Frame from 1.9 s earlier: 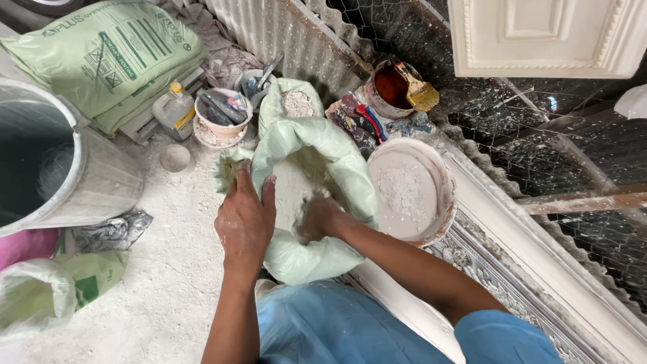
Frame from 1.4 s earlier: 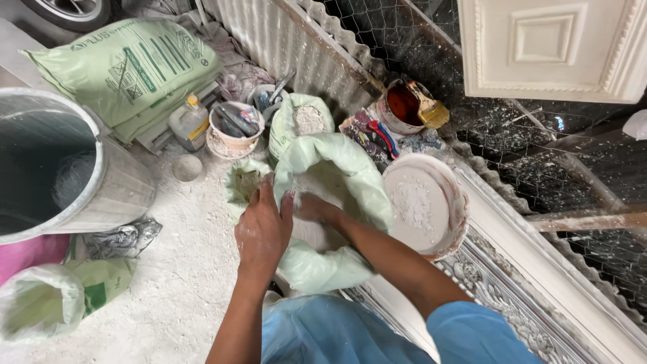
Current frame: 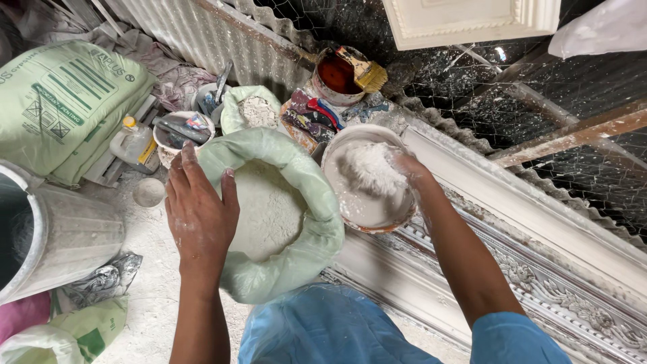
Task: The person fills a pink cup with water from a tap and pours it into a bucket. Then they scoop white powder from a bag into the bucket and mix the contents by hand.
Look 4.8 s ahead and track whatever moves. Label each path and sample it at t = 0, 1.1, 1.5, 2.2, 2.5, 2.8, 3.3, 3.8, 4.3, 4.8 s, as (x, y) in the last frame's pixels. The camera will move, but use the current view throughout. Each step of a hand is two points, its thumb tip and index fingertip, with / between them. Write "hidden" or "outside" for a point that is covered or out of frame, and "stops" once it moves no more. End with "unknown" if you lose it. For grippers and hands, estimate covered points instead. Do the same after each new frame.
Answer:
open green bag of white powder: (268, 212) (268, 209) (271, 209) (271, 211) (267, 209) (266, 203) (249, 206) (123, 298) (128, 297) (109, 295)
left hand: (228, 173)/(184, 145) (231, 195)/(187, 173) (235, 195)/(191, 171) (234, 192)/(190, 167) (227, 223)/(183, 223) (227, 229)/(223, 241) (185, 255)/(184, 236) (39, 349)/(49, 333) (84, 317)/(91, 313) (86, 310)/(77, 315)
right hand: (384, 150)/(381, 149) (258, 216)/(268, 204) (255, 237)/(250, 235) (373, 159)/(369, 155) (352, 167)/(352, 155) (294, 156)/(297, 134) (289, 120)/(301, 110) (186, 201)/(191, 192) (175, 262)/(177, 259) (136, 272)/(134, 261)

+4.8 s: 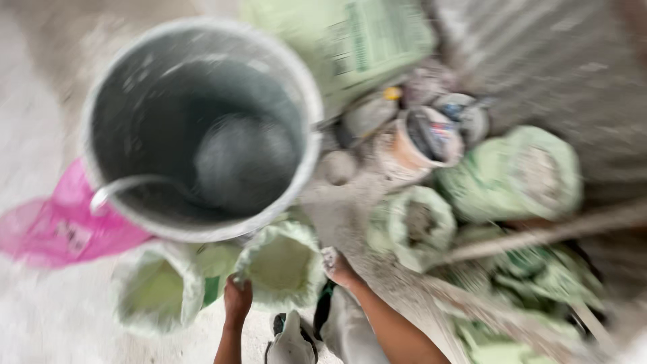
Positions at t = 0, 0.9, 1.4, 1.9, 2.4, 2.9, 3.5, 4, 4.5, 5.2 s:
open green bag of white powder: (280, 265) (296, 272) stops
plaster-coated orange mixing bucket: outside outside outside outside outside outside outside outside (631, 356) outside
left hand: (252, 266)/(238, 262) outside outside outside outside outside outside outside outside outside
right hand: (315, 256)/(316, 241) outside outside outside outside outside outside outside outside outside

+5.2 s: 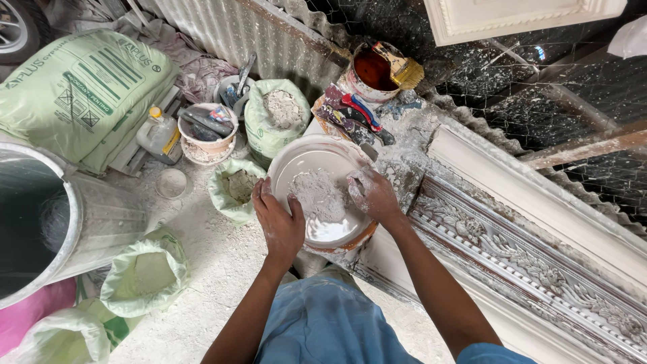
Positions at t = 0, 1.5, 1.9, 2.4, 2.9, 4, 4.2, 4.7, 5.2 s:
left hand: (292, 199)/(267, 179) (294, 200)/(270, 179) (295, 201)/(271, 179) (295, 201)/(271, 180) (294, 199)/(269, 178) (293, 198)/(270, 178) (293, 198)/(269, 178) (293, 199)/(270, 177) (310, 201)/(303, 186)
right hand: (354, 192)/(353, 179) (352, 192)/(352, 181) (352, 195)/(351, 183) (353, 193)/(354, 185) (324, 170)/(321, 160) (311, 171)/(314, 169) (323, 178)/(325, 168) (338, 176)/(331, 156) (335, 185)/(330, 180)

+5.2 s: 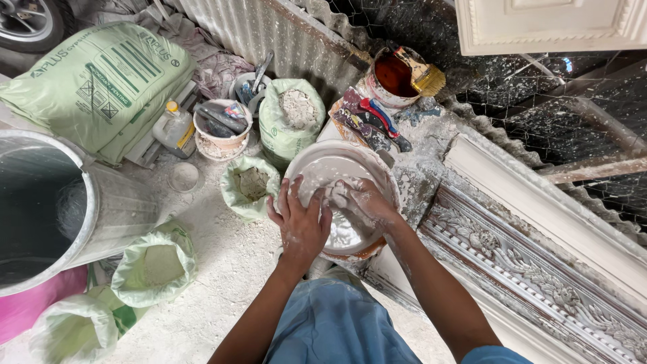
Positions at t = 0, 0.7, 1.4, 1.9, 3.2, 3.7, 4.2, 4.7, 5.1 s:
plaster-coated orange mixing bucket: (341, 199) (341, 199) (341, 199) (345, 200) (346, 197) (341, 195) (339, 186) stops
left hand: (324, 207)/(318, 191) (320, 202)/(316, 193) (250, 180)/(252, 174) (303, 191)/(287, 176) (300, 189)/(282, 176) (295, 185)/(276, 174) (284, 180)/(265, 170) (283, 177)/(262, 169) (288, 176)/(270, 167)
right hand: (348, 190)/(343, 185) (349, 190)/(341, 187) (319, 215)/(329, 200) (331, 196)/(335, 196) (327, 203)/(329, 200) (322, 187)/(323, 193) (299, 199)/(302, 193) (310, 188)/(313, 183) (302, 195)/(299, 189)

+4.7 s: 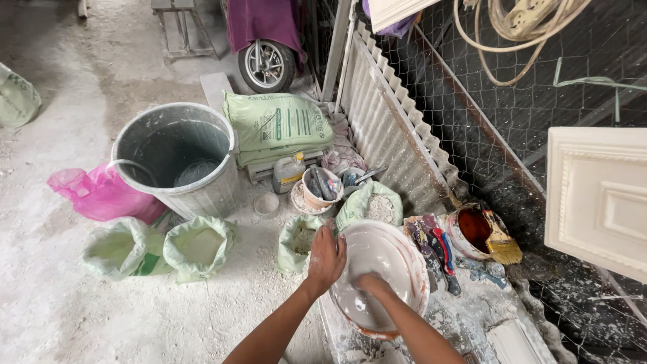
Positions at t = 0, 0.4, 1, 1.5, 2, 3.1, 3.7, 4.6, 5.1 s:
plaster-coated orange mixing bucket: (377, 277) (380, 279) (382, 279) (383, 278) (383, 277) (384, 277) (385, 273) (386, 265) (386, 266)
right hand: (351, 274)/(355, 274) (341, 274)/(342, 269) (363, 268)/(365, 264) (354, 282)/(357, 281) (350, 265)/(352, 263) (345, 279)/(347, 274) (344, 270)/(349, 262) (368, 279)/(371, 277) (374, 282)/(376, 280)

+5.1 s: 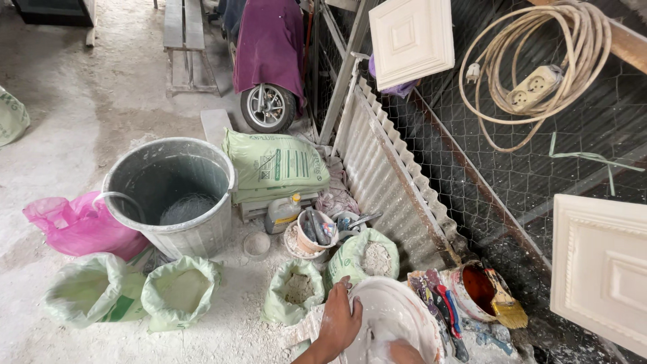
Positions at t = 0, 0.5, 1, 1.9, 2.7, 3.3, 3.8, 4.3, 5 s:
plaster-coated orange mixing bucket: (389, 328) (389, 328) (390, 334) (390, 335) (391, 336) (389, 338) (391, 337) (389, 340) (388, 344)
right hand: (374, 344)/(375, 341) (370, 342)/(371, 338) (360, 348)/(360, 344) (363, 359)/(363, 354) (371, 352)/(370, 345) (377, 351)/(375, 344) (375, 355)/(373, 347) (372, 354)/(369, 346) (372, 348)/(369, 339)

